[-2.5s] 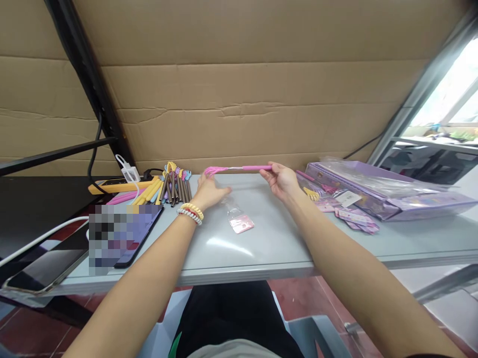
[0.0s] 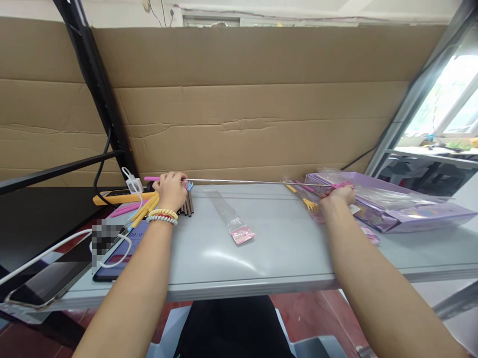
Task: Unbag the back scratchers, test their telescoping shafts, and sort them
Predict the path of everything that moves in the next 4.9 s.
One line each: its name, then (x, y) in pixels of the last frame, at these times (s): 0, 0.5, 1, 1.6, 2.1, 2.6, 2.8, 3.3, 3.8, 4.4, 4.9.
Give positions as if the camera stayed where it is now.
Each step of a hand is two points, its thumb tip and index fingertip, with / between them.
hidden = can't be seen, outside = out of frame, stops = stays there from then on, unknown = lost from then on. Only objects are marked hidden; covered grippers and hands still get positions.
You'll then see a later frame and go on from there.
pink back scratcher with metal shaft: (254, 182) (255, 183) (254, 182) (255, 187) (254, 186) (249, 191) (255, 187) (223, 179) (265, 174) (285, 181) (279, 189)
pink handle grip: (152, 179) (155, 181) (151, 186) (150, 184) (152, 194) (180, 202) (194, 206) (239, 220) (249, 193) (249, 203) hidden
left hand: (184, 181)/(187, 180) (185, 183)/(189, 182) (183, 186)/(187, 185) (180, 185)/(183, 183) (193, 194)/(187, 193) (238, 205)/(238, 195) (250, 200)/(250, 196) (230, 178)/(230, 184) (247, 199)/(247, 205) (267, 211)/(244, 213) (262, 214)/(260, 205)

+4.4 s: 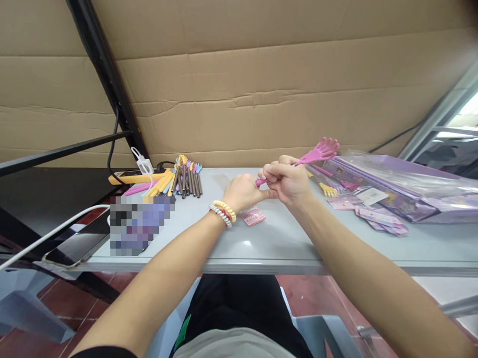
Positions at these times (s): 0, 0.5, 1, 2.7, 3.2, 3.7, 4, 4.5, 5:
pink back scratcher with metal shaft: (302, 160) (293, 169) (259, 244) (261, 187) (265, 192) (252, 183) (261, 180) (269, 175) (188, 155)
pink handle grip: (259, 183) hidden hidden hidden (163, 188) stops
left hand: (278, 194)/(253, 195) (272, 197)/(271, 187) (256, 196)/(247, 199) unknown
right hand: (266, 170)/(293, 175) (259, 176)/(284, 182) (236, 217)/(259, 226) (263, 195)/(262, 191) (258, 189)/(257, 186) (252, 187)/(253, 189) (253, 176)/(258, 180) (265, 161)/(272, 171) (252, 181)/(257, 177)

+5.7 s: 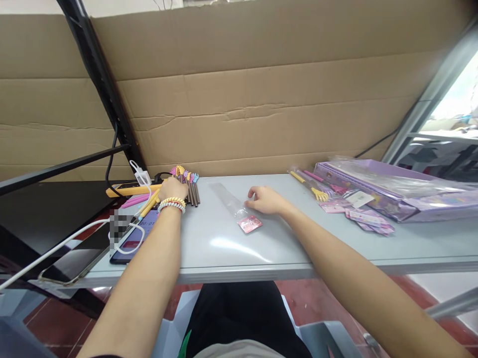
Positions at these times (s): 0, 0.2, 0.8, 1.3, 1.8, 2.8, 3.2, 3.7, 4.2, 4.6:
pink back scratcher with metal shaft: (180, 177) (180, 178) (176, 186) stops
clear plastic bag: (234, 206) (234, 206) (240, 207) (254, 203) (279, 207) (255, 267) (245, 264) (219, 248) (226, 241) (223, 247)
pink label card: (249, 224) (249, 224) (253, 225) (271, 194) (268, 186) (246, 197) (247, 197) (308, 155) (344, 197) (352, 201)
left hand: (184, 186)/(177, 185) (184, 186)/(176, 183) (236, 200)/(229, 197) (247, 205)/(236, 198) (247, 180)/(252, 195) (246, 185)/(246, 188) (251, 190)/(246, 179) (246, 200)/(247, 188) (239, 194)/(242, 182) (244, 199)/(246, 185)
right hand: (246, 204)/(250, 200) (247, 204)/(250, 201) (244, 207)/(251, 207) (263, 200)/(265, 189) (264, 186)/(269, 178) (247, 185)/(255, 186) (248, 195)/(252, 195) (307, 147)/(312, 158) (349, 195)/(354, 187) (345, 203)/(352, 201)

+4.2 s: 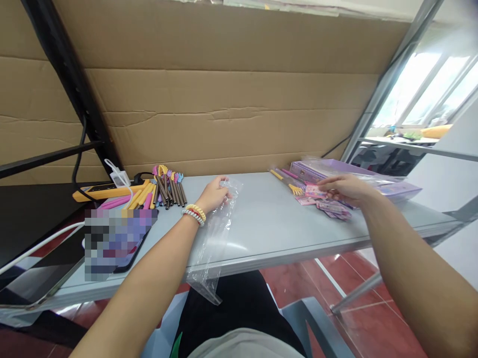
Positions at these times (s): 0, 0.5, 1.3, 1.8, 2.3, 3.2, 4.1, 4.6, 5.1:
clear plastic bag: (215, 239) (213, 245) (245, 211) (317, 122) (317, 161) hidden hidden hidden hidden
yellow back scratcher: (288, 184) (288, 184) (288, 184) (288, 184) (288, 184) (230, 181) (230, 181) (247, 177) (230, 183)
clear plastic bag with pink label: (294, 189) (294, 189) (294, 189) (294, 189) (294, 189) (239, 190) (232, 182) (242, 168) (219, 174)
left hand: (227, 192)/(228, 181) (232, 197)/(233, 183) (227, 176)/(225, 179) (245, 187)/(237, 178) (244, 203)/(245, 199) (218, 174)/(220, 182) (209, 171)/(199, 170) (247, 204)/(257, 194) (240, 181)/(240, 184)
right hand: (319, 189)/(322, 182) (316, 196)/(321, 194) (240, 223)/(242, 193) (330, 146)/(328, 145) (317, 163)/(323, 169) (235, 185)/(231, 176) (249, 191)/(242, 184) (240, 174)/(243, 182) (230, 199)/(232, 200)

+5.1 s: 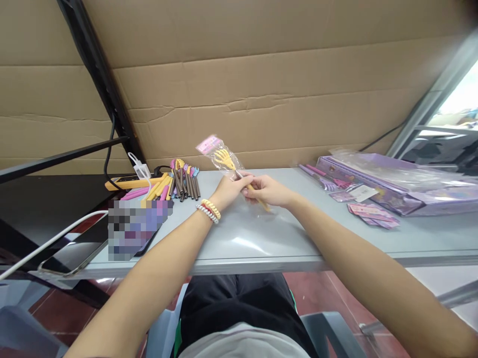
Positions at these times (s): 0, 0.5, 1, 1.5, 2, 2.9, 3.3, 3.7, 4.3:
yellow back scratcher: (240, 176) (219, 167) (221, 165) (231, 169) (240, 171) (283, 144) (287, 155) (278, 172) (255, 174)
clear plastic bag with pink label: (231, 166) (207, 164) (210, 163) (211, 165) (211, 166) (247, 205) (250, 216) (253, 209) (253, 209)
left hand: (254, 175)/(255, 179) (227, 156)/(225, 164) (226, 157)/(227, 166) (212, 154)/(216, 160) (211, 155)/(220, 160) (238, 181)/(233, 185) (246, 196)/(236, 193) (244, 188)/(243, 191) (243, 183)/(249, 176)
right hand: (243, 193)/(245, 195) (263, 180)/(256, 179) (251, 183)/(254, 183) (261, 185)/(266, 185) (259, 181)/(260, 177) (287, 168)/(291, 165) (268, 163)/(277, 178) (257, 176)/(257, 183) (263, 171)/(261, 168)

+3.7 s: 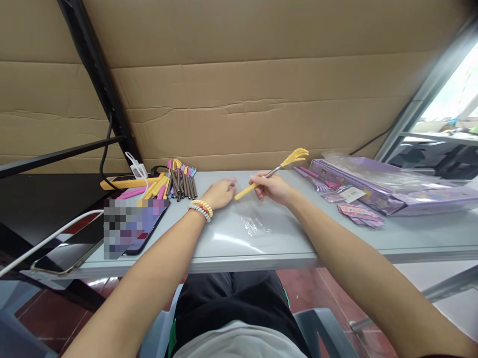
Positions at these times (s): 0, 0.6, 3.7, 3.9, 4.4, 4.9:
yellow back scratcher: (272, 173) (250, 175) (257, 163) (246, 167) (240, 178) (255, 157)
left hand: (240, 189)/(239, 192) (239, 184)/(245, 178) (198, 167)/(201, 168) (218, 172)/(220, 175) (242, 178)/(239, 181) (204, 163)/(208, 165)
right hand: (252, 177)/(253, 184) (258, 172)/(257, 170) (342, 157)/(340, 161) (300, 160)/(301, 166) (255, 172)/(260, 180) (335, 138)/(335, 152)

